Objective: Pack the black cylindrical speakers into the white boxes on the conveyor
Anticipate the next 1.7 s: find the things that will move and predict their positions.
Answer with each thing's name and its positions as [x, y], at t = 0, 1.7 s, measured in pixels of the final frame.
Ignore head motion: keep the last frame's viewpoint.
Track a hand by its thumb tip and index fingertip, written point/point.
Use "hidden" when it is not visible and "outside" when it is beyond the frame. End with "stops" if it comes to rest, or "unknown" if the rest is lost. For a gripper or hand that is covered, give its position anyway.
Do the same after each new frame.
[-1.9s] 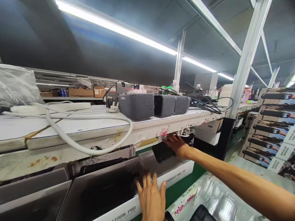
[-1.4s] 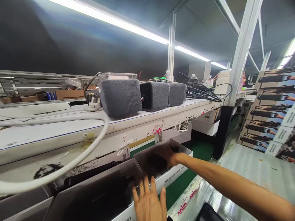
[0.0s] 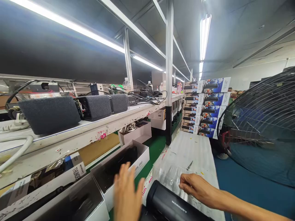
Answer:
clear plastic insert: [174, 179] [136, 147]
left hand: [140, 179]/[136, 168] [121, 165]/[116, 152]
right hand: [181, 183]/[186, 189] [136, 138]/[137, 142]

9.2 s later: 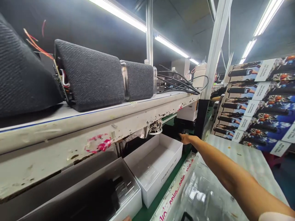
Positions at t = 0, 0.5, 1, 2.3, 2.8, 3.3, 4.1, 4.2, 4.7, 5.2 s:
black cylindrical speaker: [174, 133] [177, 129] outside [157, 154] [140, 179] [139, 183] [140, 198] [140, 198] [140, 198] [141, 181]
clear plastic insert: [198, 196] [198, 196] [198, 196] [198, 196] [198, 196] [198, 196] [208, 202] [210, 208] [202, 154] [157, 145]
right hand: [176, 139]/[177, 137] [178, 133]/[182, 124] [174, 185]/outside [173, 145]/[156, 135] [162, 168]/[143, 157] [153, 182]/[139, 166] outside outside [249, 196]/[239, 192] [164, 138]/[169, 142]

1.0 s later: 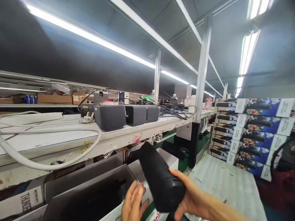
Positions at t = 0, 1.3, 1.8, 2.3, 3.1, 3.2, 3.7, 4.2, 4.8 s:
black cylindrical speaker: [159, 176] [160, 154] [146, 175] [146, 178] [149, 177] [149, 177] [149, 177] [147, 176] [144, 171]
clear plastic insert: [194, 203] [194, 203] [194, 203] [194, 203] [198, 205] [199, 210] [192, 162] [160, 155] [158, 162]
left hand: [139, 184]/[138, 181] [140, 196]/[137, 176] [147, 208]/[138, 174] [143, 204]/[139, 177] [170, 198]/[162, 177] [184, 204]/[175, 181] [181, 191]/[168, 165] [154, 186]/[147, 164] [149, 176]/[143, 157]
right hand: [169, 171]/[161, 190] [172, 154]/[160, 145] [162, 174]/[148, 163] [155, 182]/[145, 169] outside outside [209, 180]/[209, 184] [165, 148]/[169, 152] [161, 153]/[165, 156]

